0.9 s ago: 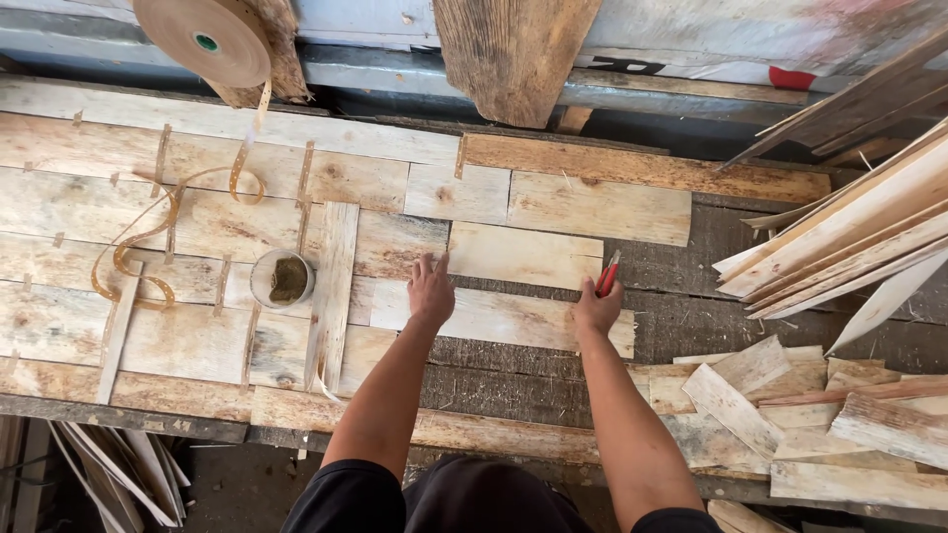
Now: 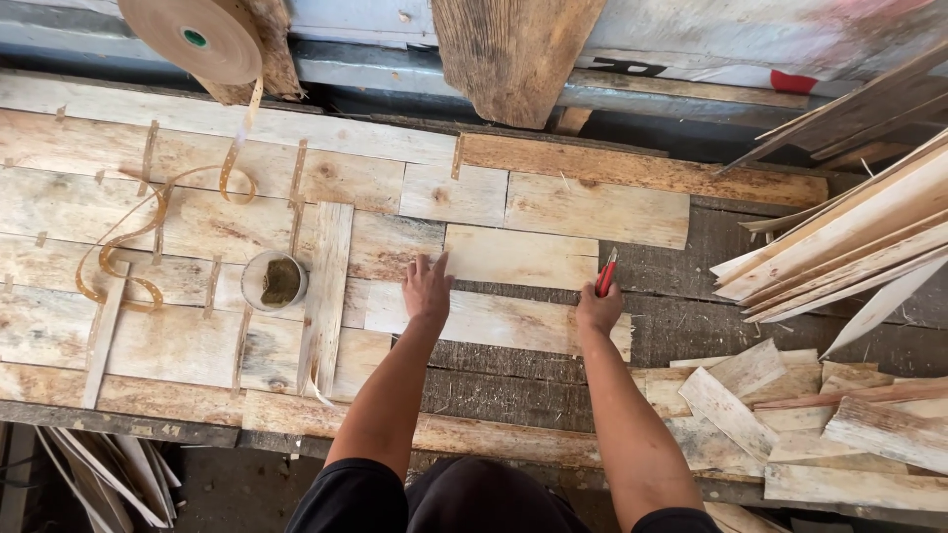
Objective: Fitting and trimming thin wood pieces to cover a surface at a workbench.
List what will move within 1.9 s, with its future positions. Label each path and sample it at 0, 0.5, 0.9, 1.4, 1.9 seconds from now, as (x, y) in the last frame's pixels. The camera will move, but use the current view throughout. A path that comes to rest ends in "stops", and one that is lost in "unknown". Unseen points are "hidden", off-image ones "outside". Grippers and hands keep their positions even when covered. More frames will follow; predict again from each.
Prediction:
red utility knife: (606, 275) (609, 275) (607, 273) (608, 274) (620, 291)

